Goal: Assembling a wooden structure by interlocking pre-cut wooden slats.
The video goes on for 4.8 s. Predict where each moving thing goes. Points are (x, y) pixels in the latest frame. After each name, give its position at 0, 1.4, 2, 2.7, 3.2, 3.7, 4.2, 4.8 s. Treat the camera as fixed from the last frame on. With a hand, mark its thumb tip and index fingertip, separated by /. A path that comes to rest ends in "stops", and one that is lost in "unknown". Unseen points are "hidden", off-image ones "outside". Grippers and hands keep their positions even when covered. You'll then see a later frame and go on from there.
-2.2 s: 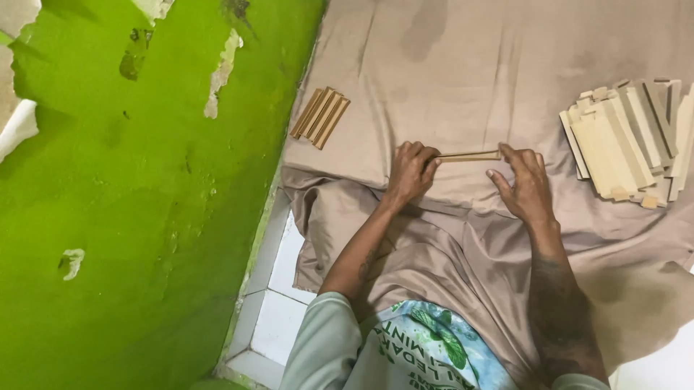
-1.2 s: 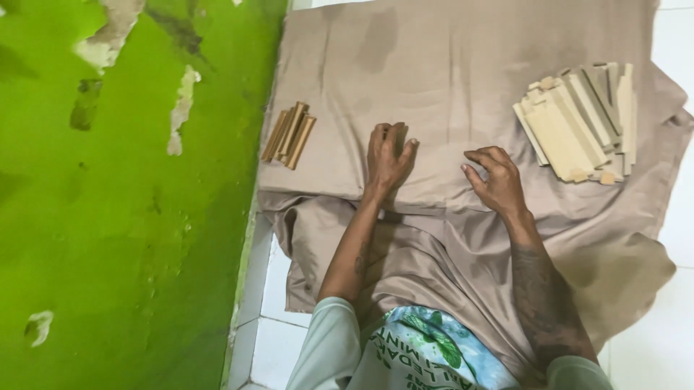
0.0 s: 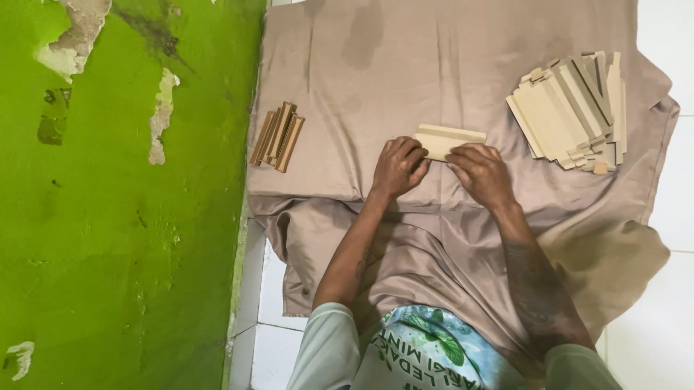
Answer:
beige pre-cut slat with end tabs: (449, 143) (443, 126) (446, 126) (437, 126) (436, 127) (435, 119) stops
left hand: (429, 160)/(426, 155) (426, 140)/(411, 138) (429, 139)/(418, 126) (428, 145)/(425, 144) (424, 136)/(422, 136) (424, 136)/(423, 133) (435, 136)/(432, 133) (412, 146)/(407, 138)
right hand: (451, 165)/(447, 159) (464, 137)/(475, 119) (459, 139)/(476, 113) (452, 141)/(450, 140) (448, 141)/(452, 142) (450, 140)/(444, 134) (448, 142)/(441, 132) (456, 140)/(465, 132)

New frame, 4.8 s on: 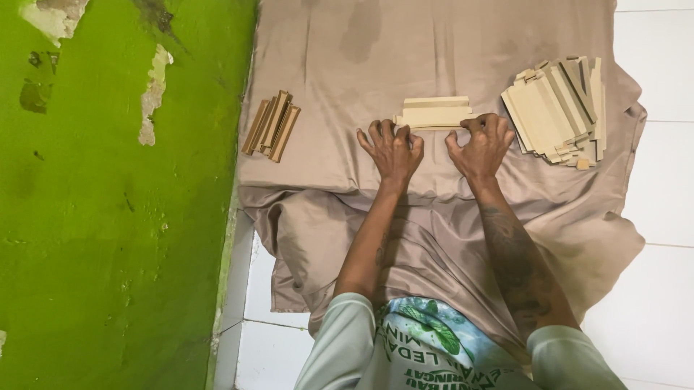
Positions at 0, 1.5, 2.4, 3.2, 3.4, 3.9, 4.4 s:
beige pre-cut slat with end tabs: (436, 114) (435, 118) (438, 115) (437, 113) (437, 113) (438, 112) (414, 119)
left hand: (410, 139)/(406, 132) (408, 130)/(410, 127) (414, 132)/(411, 130) (421, 130)/(402, 128) (418, 128)/(401, 119) (408, 128)/(402, 114) (409, 123)/(396, 127)
right hand: (454, 135)/(463, 127) (461, 125)/(462, 126) (466, 125)/(465, 123) (438, 126)/(475, 117) (450, 125)/(474, 118) (472, 121)/(487, 110) (450, 141)/(447, 133)

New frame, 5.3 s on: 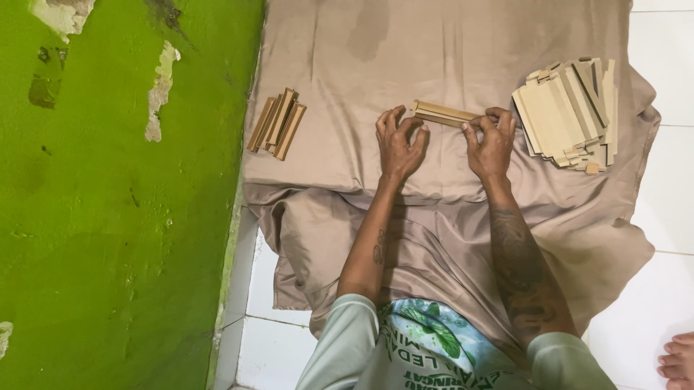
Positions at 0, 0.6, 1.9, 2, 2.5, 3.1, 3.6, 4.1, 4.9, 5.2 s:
left hand: (425, 127)/(421, 125) (423, 127)/(410, 131) (415, 132)/(419, 124) (423, 133)/(422, 121) (432, 131)/(432, 129) (434, 143)/(431, 136) (428, 140)/(424, 130) (429, 141)/(421, 129) (418, 133)/(416, 130) (419, 144)/(414, 126)
right hand: (464, 125)/(471, 125) (463, 129)/(471, 122) (473, 130)/(463, 125) (469, 131)/(462, 124) (465, 134)/(456, 133) (464, 139)/(459, 133) (459, 141)/(450, 126) (470, 139)/(469, 127) (464, 136)/(472, 129) (461, 132)/(467, 133)

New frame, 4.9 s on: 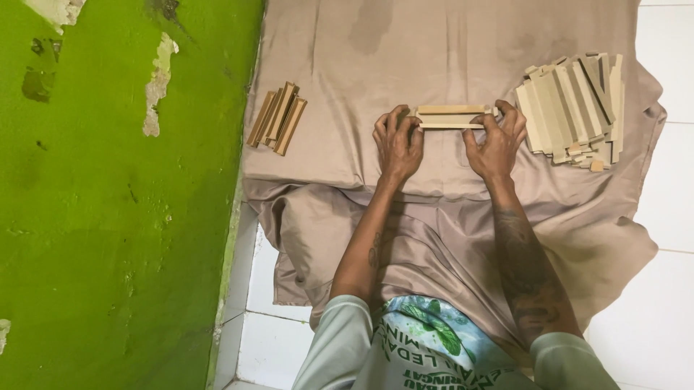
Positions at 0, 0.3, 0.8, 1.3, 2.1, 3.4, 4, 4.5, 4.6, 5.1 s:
left hand: (420, 129)/(418, 126) (421, 140)/(416, 122) (422, 139)/(420, 123) (421, 138)/(420, 111) (425, 131)/(415, 115) (433, 133)/(407, 112) (411, 133)/(396, 116) (406, 136)/(407, 131) (409, 140)/(410, 136) (415, 137)/(411, 112)
right hand: (467, 133)/(475, 125) (464, 128)/(471, 129) (462, 129)/(471, 132) (461, 130)/(467, 133) (465, 126)/(480, 130) (449, 130)/(485, 118) (472, 124)/(486, 116) (466, 130)/(474, 115) (468, 133)/(472, 129) (457, 131)/(479, 116)

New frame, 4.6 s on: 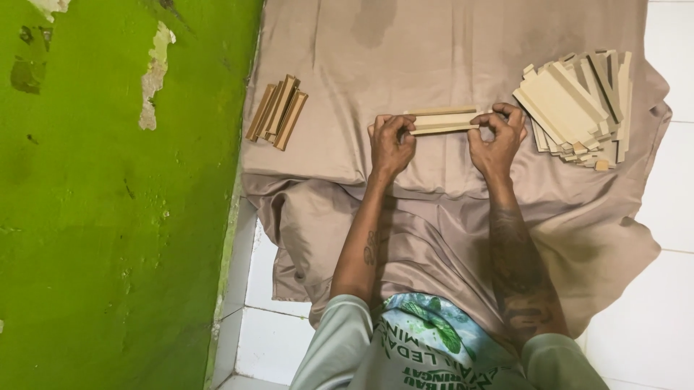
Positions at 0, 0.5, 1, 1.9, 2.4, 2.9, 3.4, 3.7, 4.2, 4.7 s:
beige pre-cut slat with end tabs: (444, 120) (442, 120) (443, 131) (446, 135) (447, 134) (447, 135) (438, 121) (444, 116) stops
left hand: (411, 136)/(412, 132) (418, 133)/(414, 108) (420, 137)/(414, 146) (444, 137)/(447, 112) (444, 139)/(448, 103) (441, 137)/(447, 106) (429, 128)/(434, 118) (431, 159)/(445, 121) (427, 151)/(443, 121) (437, 144)/(442, 121)
right hand: (472, 130)/(476, 126) (460, 128)/(484, 113) (463, 124)/(477, 115) (469, 123)/(463, 111) (471, 122)/(464, 110) (464, 129)/(459, 118) (447, 142)/(449, 117) (458, 134)/(458, 109) (451, 150)/(456, 114) (448, 143)/(456, 114)

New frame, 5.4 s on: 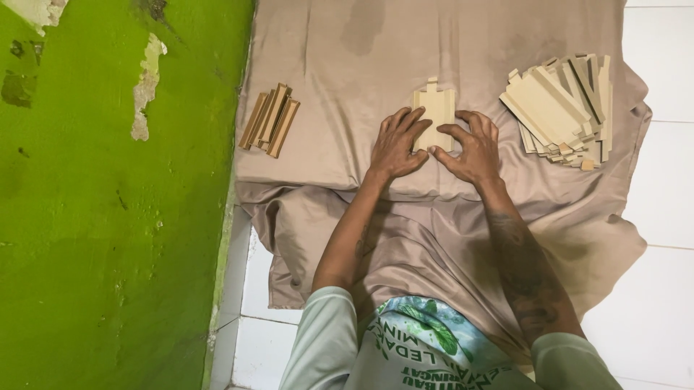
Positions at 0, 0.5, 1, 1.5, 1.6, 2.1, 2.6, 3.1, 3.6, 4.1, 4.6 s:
beige pre-cut slat with end tabs: (433, 119) (433, 118) (433, 116) (433, 118) (435, 116) (427, 139) (428, 139) (426, 141) (426, 140) (424, 136) (429, 119)
left hand: (422, 155)/(431, 124) (424, 154)/(432, 124) (426, 153)/(432, 123) (431, 149)/(432, 123) (433, 147)/(433, 116) (427, 137)/(419, 113) (427, 145)/(416, 110) (429, 144)/(420, 106) (428, 146)/(426, 114) (427, 142)/(412, 103) (409, 125)/(402, 108)
right hand: (432, 150)/(439, 130) (434, 158)/(436, 147) (434, 146)/(440, 141) (434, 134)/(450, 116) (437, 135)/(452, 111) (437, 133)/(426, 120) (430, 127)/(433, 99) (432, 131)/(425, 119) (436, 140)/(425, 127) (434, 134)/(440, 115) (454, 139)/(449, 137)

